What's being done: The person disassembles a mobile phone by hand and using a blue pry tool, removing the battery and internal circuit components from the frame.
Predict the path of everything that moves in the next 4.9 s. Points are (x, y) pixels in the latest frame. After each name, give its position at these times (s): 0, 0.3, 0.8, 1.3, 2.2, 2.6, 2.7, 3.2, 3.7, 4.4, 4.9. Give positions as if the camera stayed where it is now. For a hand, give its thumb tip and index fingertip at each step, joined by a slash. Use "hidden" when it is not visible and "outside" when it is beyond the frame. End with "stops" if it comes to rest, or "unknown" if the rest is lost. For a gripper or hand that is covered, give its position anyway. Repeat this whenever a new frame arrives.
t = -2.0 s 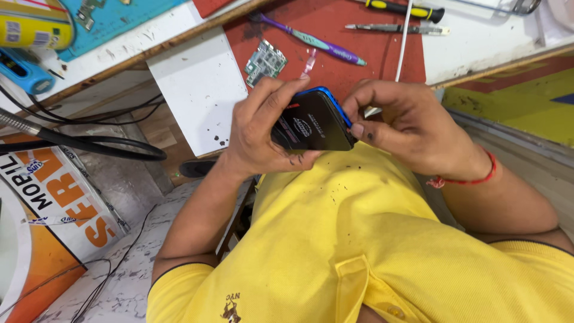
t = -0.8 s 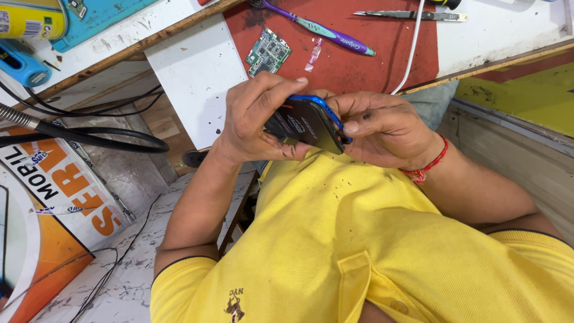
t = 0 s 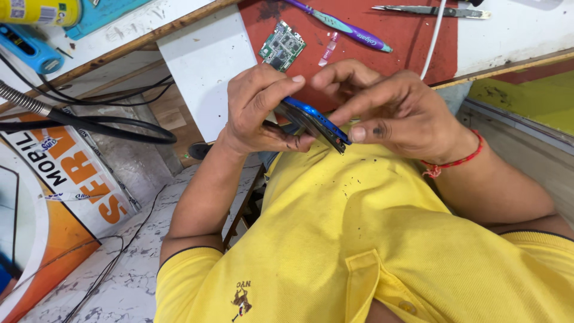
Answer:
phone body with black screen and battery: (305, 127) (311, 142) (312, 144) (304, 111) (261, 56) (259, 35) (257, 32) (263, 32) (263, 40) (261, 56) (249, 65)
blue phone frame with silver plate: (316, 117) (315, 133) (320, 139) (311, 102) (275, 49) (282, 27) (281, 22) (289, 20) (270, 32) (267, 43) (252, 52)
left hand: (323, 138)/(301, 84) (325, 151)/(307, 99) (326, 154)/(310, 103) (329, 127)/(289, 71) (268, 50)/(239, 24) (281, 31)/(211, 6) (285, 30)/(207, 3) (294, 30)/outside (277, 39)/(208, 4) (259, 47)/(209, 17) (226, 57)/(211, 19)
right hand: (355, 138)/(337, 125) (351, 151)/(348, 152) (354, 155)/(337, 143) (350, 126)/(336, 109) (342, 94)/(317, 69) (341, 63)/(325, 45) (339, 62)/(325, 44) (341, 65)/(326, 45) (339, 82)/(316, 51) (342, 80)/(320, 49) (338, 86)/(314, 61)

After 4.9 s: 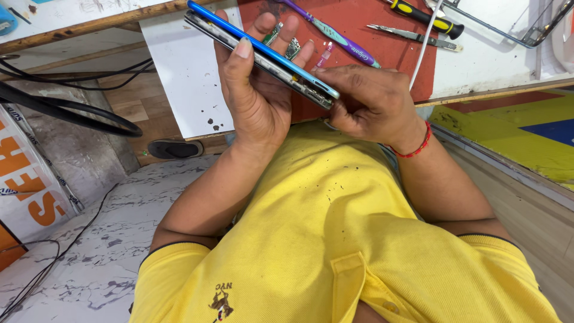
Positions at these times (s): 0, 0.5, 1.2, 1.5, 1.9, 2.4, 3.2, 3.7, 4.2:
phone body with black screen and battery: (258, 61) (258, 60) (278, 60) (305, 47) (344, 63) (319, 46) (315, 41) (311, 41) (305, 41)
blue phone frame with silver plate: (264, 49) (263, 45) (285, 49) (332, 26) (354, 54) (340, 56) (339, 48) (336, 48) (333, 44)
left hand: (241, 48)/(225, 8) (238, 43)/(235, 18) (278, 50)/(239, 16) (305, 72)/(227, 19) (325, 111)/(350, 5) (343, 78)/outside (330, 57)/outside (326, 55)/(299, 2) (322, 55)/(293, 4)
right hand: (336, 97)/(321, 69) (333, 91)/(320, 68) (314, 102)/(320, 62) (348, 70)/(347, 41) (372, 33)/(354, 26) outside (347, 19)/outside (346, 15)/outside (339, 26)/outside

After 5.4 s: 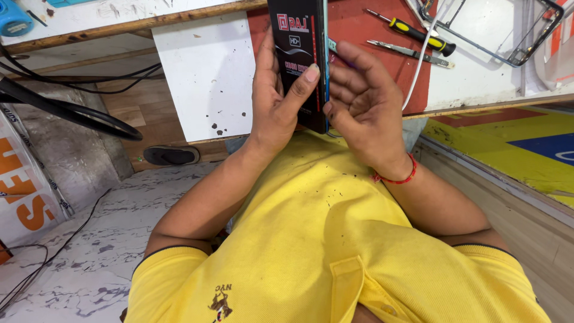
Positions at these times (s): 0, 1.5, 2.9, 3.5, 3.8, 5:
phone body with black screen and battery: (298, 56) (289, 63) (269, 74) (287, 104) (294, 100) (295, 99)
blue phone frame with silver plate: (325, 56) (316, 51) (371, 55) (391, 43) (388, 40) (358, 48)
left hand: (313, 73)/(284, 24) (309, 83)/(280, 33) (267, 95)/(287, 62) (286, 109)/(304, 86) (293, 100)/(311, 76) unknown
right hand: (329, 103)/(344, 44) (340, 100)/(339, 69) (384, 73)/(403, 56) (404, 56)/(429, 32) (401, 54)/(433, 15) (380, 68)/(398, 21)

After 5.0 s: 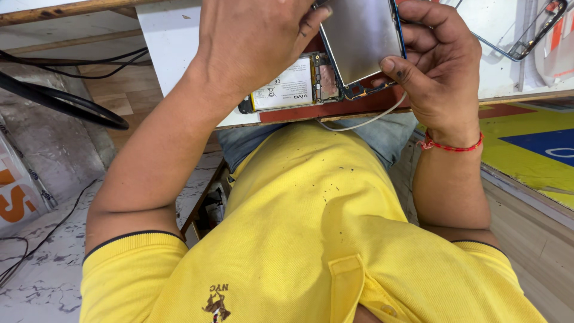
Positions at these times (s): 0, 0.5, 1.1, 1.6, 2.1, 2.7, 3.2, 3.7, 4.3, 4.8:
blue phone frame with silver plate: (361, 36) (360, 35) (369, 45) outside (347, 48) (344, 77) (348, 85) (353, 87) (352, 90) (356, 95)
right hand: (383, 57)/(403, 9) (385, 60)/(401, 14) (410, 25)/(406, 26) outside outside (366, 4)/outside (361, 13)/outside (369, 10)/outside (377, 12)/(369, 7) (370, 17)/(380, 17)

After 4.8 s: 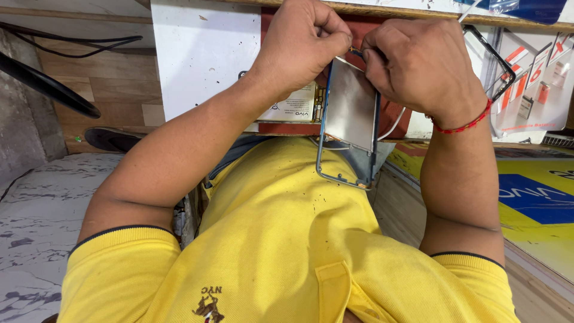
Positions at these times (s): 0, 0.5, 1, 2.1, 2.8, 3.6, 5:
blue phone frame with silver plate: (350, 115) (346, 112) (348, 115) (354, 119) (351, 115) (357, 65) outside
left hand: (348, 37)/(348, 43) (342, 37)/(344, 42) (347, 43)/(345, 49) (353, 44)/(350, 53) (351, 41)/(348, 50) (282, 49)/(293, 55) (286, 115)/(290, 55)
right hand: (373, 51)/(381, 53) (372, 52)/(374, 50) (374, 61)/(378, 57) (395, 38)/(385, 52) (381, 58)/(380, 63) (416, 49)/(409, 56) (451, 8)/(441, 5)

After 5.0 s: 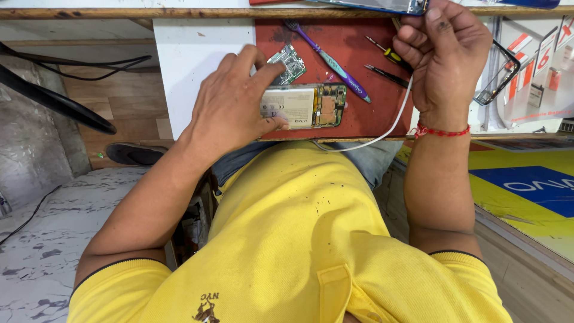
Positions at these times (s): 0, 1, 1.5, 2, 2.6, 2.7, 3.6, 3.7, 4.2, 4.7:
phone body with black screen and battery: (294, 107) (260, 84) (246, 58) (289, 63) (353, 60) (371, 60) (350, 114) (349, 116) (345, 122) (338, 121)
blue phone frame with silver plate: (377, 4) outside outside stops
metal motherboard cover plate: hidden hidden hidden hidden (406, 55) (428, 59) (363, 87) (361, 89) (357, 95) (347, 91)
left hand: (281, 127)/(280, 69) (255, 108)/(251, 84) (247, 78)/(237, 45) (289, 89)/(284, 39) (347, 77)/(352, 36) (359, 78)/(367, 35) (346, 109)/(352, 94) (345, 112)/(351, 96) (342, 101)/(339, 105) (333, 90)/(336, 95)

